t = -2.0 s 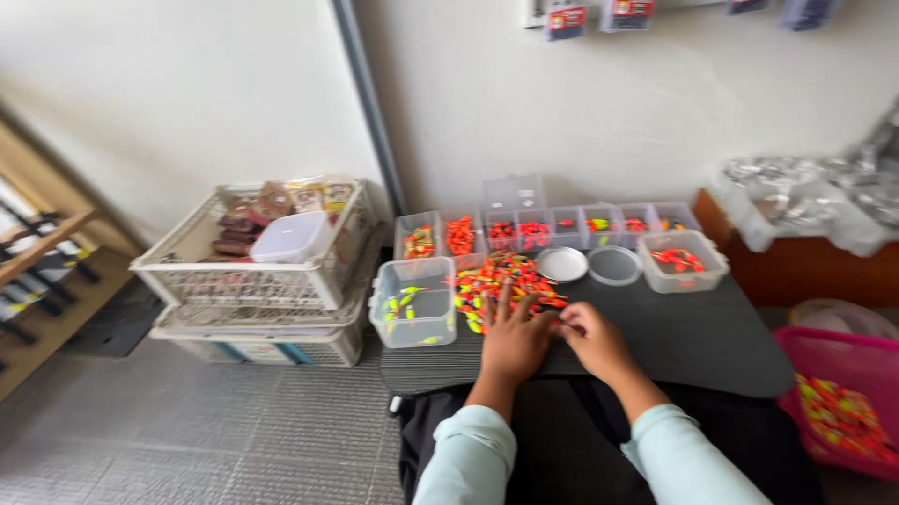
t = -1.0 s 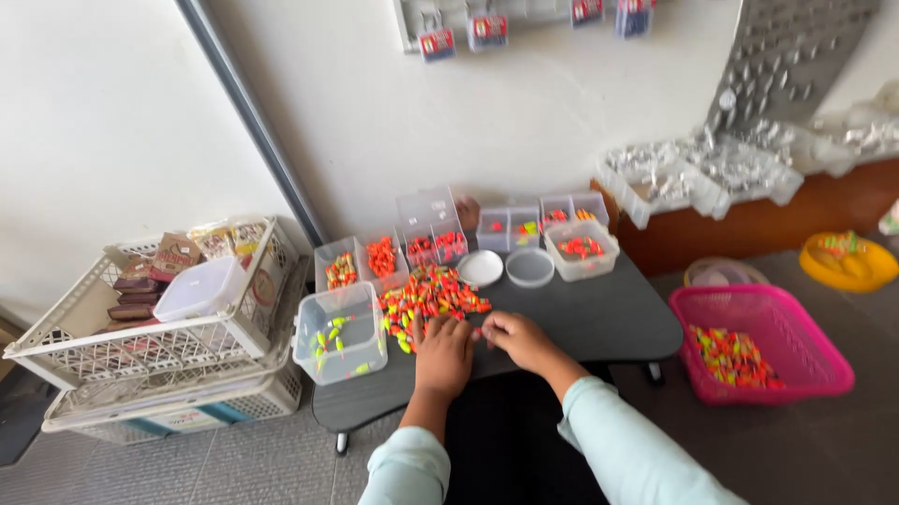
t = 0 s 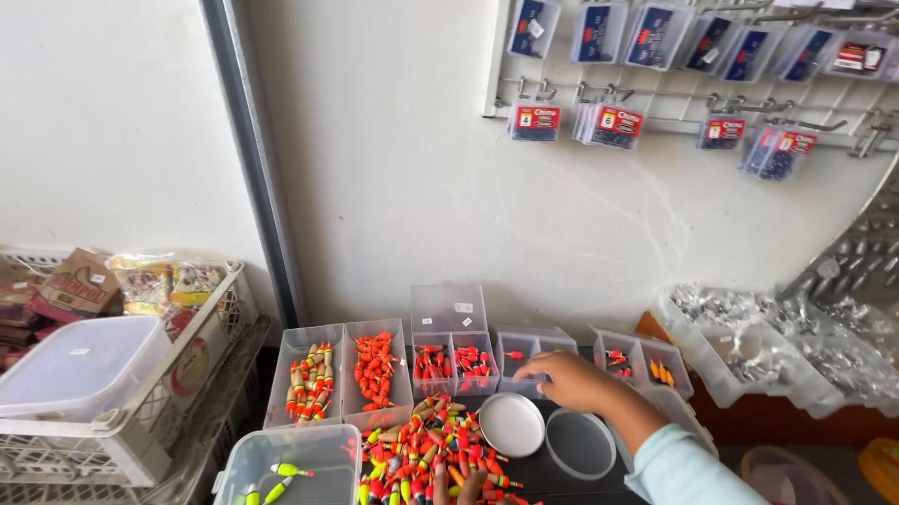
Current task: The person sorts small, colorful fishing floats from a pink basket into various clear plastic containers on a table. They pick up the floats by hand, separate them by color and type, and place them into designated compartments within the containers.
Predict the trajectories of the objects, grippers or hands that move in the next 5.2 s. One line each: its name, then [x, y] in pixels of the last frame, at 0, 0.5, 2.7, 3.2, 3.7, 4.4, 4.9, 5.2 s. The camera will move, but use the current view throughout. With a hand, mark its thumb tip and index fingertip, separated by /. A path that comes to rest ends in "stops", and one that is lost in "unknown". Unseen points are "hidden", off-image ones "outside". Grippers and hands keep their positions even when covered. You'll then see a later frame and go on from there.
small red and black fishing float: hidden hidden [594, 313] [582, 358] hidden hidden hidden hidden
left hand: [510, 475]/[494, 470] [528, 499]/outside unknown
right hand: [541, 385]/[516, 379] [556, 359]/[555, 346] [598, 314]/[595, 301] [575, 374]/[571, 348] [479, 375]/[463, 352] [414, 389]/[410, 354] [450, 392]/[420, 376] [425, 445]/[410, 450]

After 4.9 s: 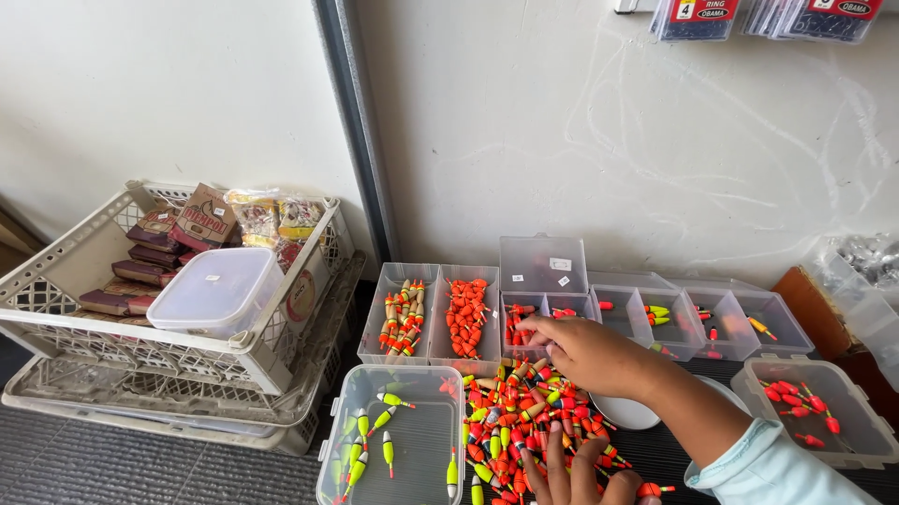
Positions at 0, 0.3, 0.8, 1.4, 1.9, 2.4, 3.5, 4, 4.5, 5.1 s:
orange fishing float: [652, 490] [626, 486] outside outside outside outside outside outside outside outside
left hand: [663, 489]/[626, 480] [624, 482]/[608, 483] outside/[645, 504] outside outside outside [638, 504]/[646, 491] outside outside outside
right hand: [554, 345]/[519, 325] [530, 400]/[511, 401] outside outside outside outside outside/[662, 490] outside/[658, 495] outside outside

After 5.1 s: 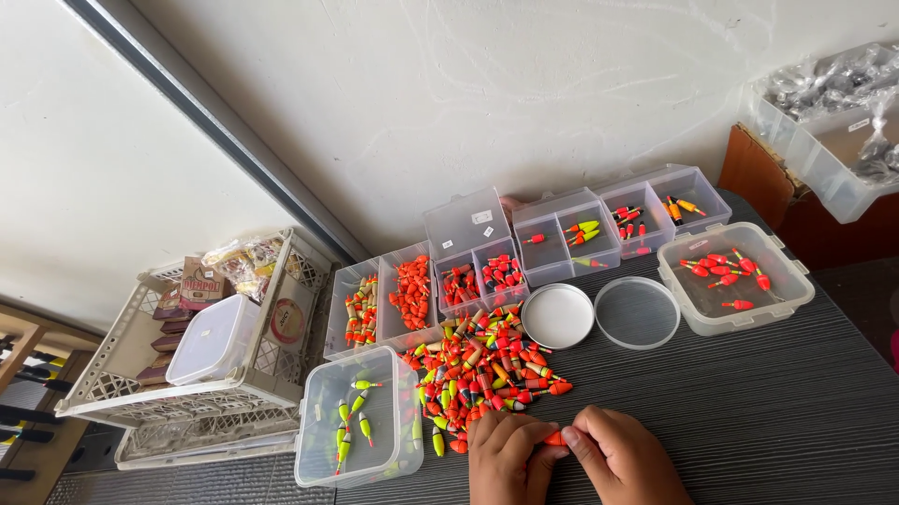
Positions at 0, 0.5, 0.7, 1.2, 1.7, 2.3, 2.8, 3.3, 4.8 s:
orange fishing float: [555, 439] [555, 440] [558, 443] [561, 441] [563, 442] [559, 444] [562, 438] [567, 432] [634, 408]
left hand: [567, 441]/[556, 428] [566, 444]/[554, 434] [565, 443]/[558, 433] [566, 442]/[558, 432] [569, 445]/[560, 433] [568, 447]/[558, 438] [555, 441]/[555, 435] [538, 434]/[540, 430] [518, 417]/[516, 433]
right hand: [569, 433]/[584, 453] [568, 434]/[583, 452] [569, 434]/[583, 452] [574, 431]/[590, 453] [575, 432]/[587, 453] [570, 437]/[589, 457] [573, 431]/[581, 448] [578, 424]/[587, 450] [544, 438]/[520, 414]

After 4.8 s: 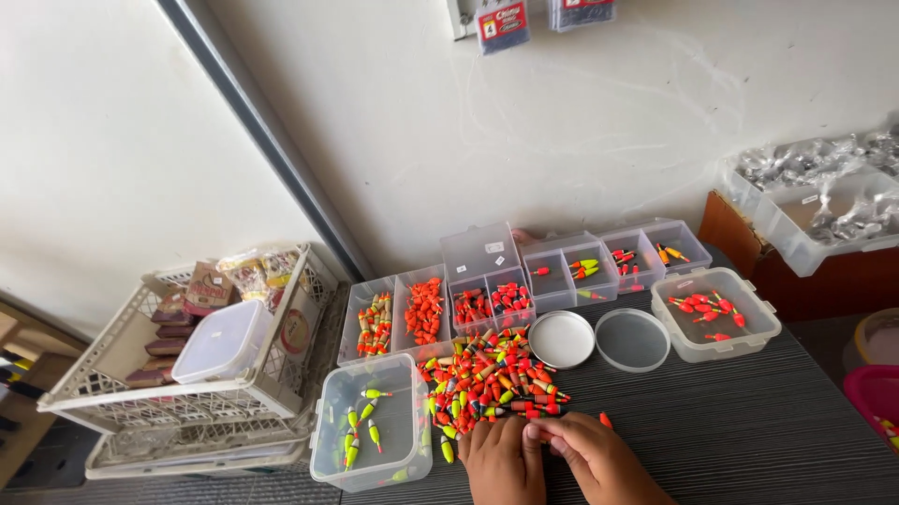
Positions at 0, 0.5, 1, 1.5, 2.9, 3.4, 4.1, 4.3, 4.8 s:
left hand: [531, 424]/[526, 442] [563, 438]/[562, 434] [564, 439]/[558, 438] [572, 443]/[563, 438] [566, 439]/[560, 432] stops
right hand: [555, 442]/[533, 420] [583, 422]/[560, 413] [583, 430]/[558, 418] [586, 428]/[560, 416] [586, 427]/[595, 454] [584, 431]/[592, 458] stops

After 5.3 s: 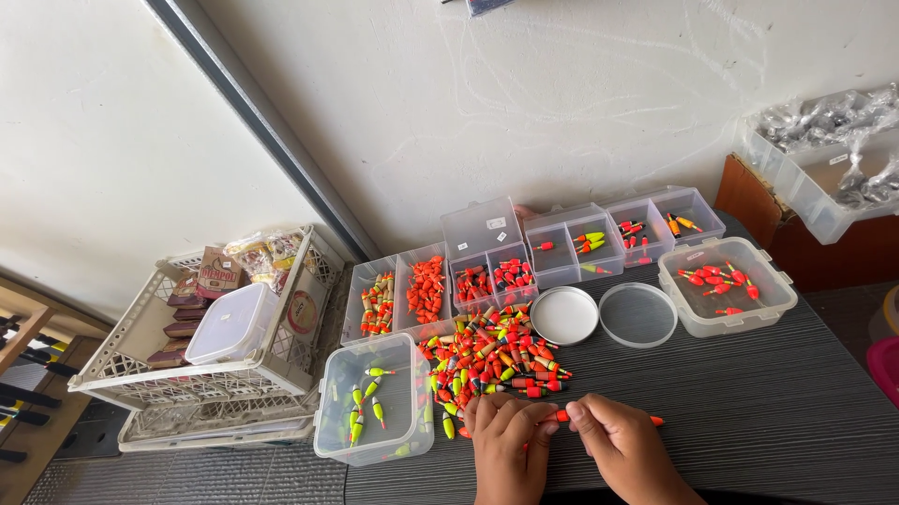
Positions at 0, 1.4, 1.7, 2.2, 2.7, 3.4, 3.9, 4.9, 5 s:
orange fishing float: [655, 421] [651, 411] [634, 420] [618, 407] [614, 415] stops
left hand: [555, 418]/[554, 409] [608, 431]/[599, 405] [599, 426]/[595, 426] [591, 419]/[588, 422] [595, 422]/[590, 426] [604, 425]/[597, 429] [594, 426]/[593, 428] stops
right hand: [575, 408]/[578, 436] [631, 423]/[633, 408] [613, 434]/[609, 422] [611, 428]/[612, 415] [608, 435]/[614, 425] [612, 431]/[623, 439] [612, 436]/[612, 420] [613, 442]/[615, 414] [615, 441]/[615, 425]

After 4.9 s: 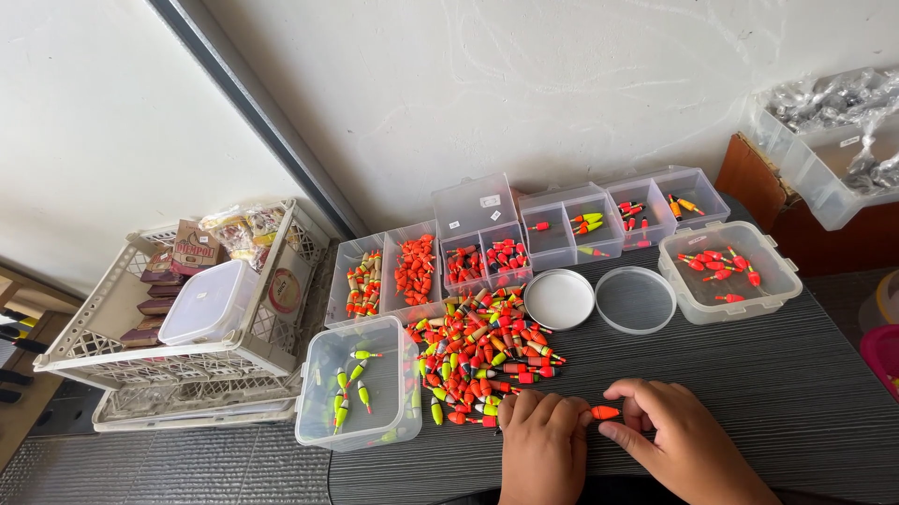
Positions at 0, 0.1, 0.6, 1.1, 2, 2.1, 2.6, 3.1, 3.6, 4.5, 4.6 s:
yellow fishing float with white tip: hidden hidden hidden hidden hidden hidden hidden [537, 404] [537, 404] [606, 410] [605, 408]
left hand: [582, 412]/[582, 413] [587, 411]/[583, 414] [589, 411]/[585, 414] [586, 414]/[583, 415] [590, 414]/[586, 415] [594, 416]/[590, 418] [589, 413]/[583, 416] [425, 317]/[440, 332] [527, 411]/[528, 388] [598, 405]/[593, 404] [598, 399]/[586, 399]
right hand: [604, 429]/[607, 402] [606, 428]/[607, 412] [606, 431]/[606, 391] [606, 434]/[608, 401] [606, 431]/[603, 408] [608, 429]/[608, 419] [606, 428]/[610, 422] [611, 425]/[614, 432] [608, 432]/[615, 434] [611, 426]/[614, 415] [613, 426]/[614, 412]

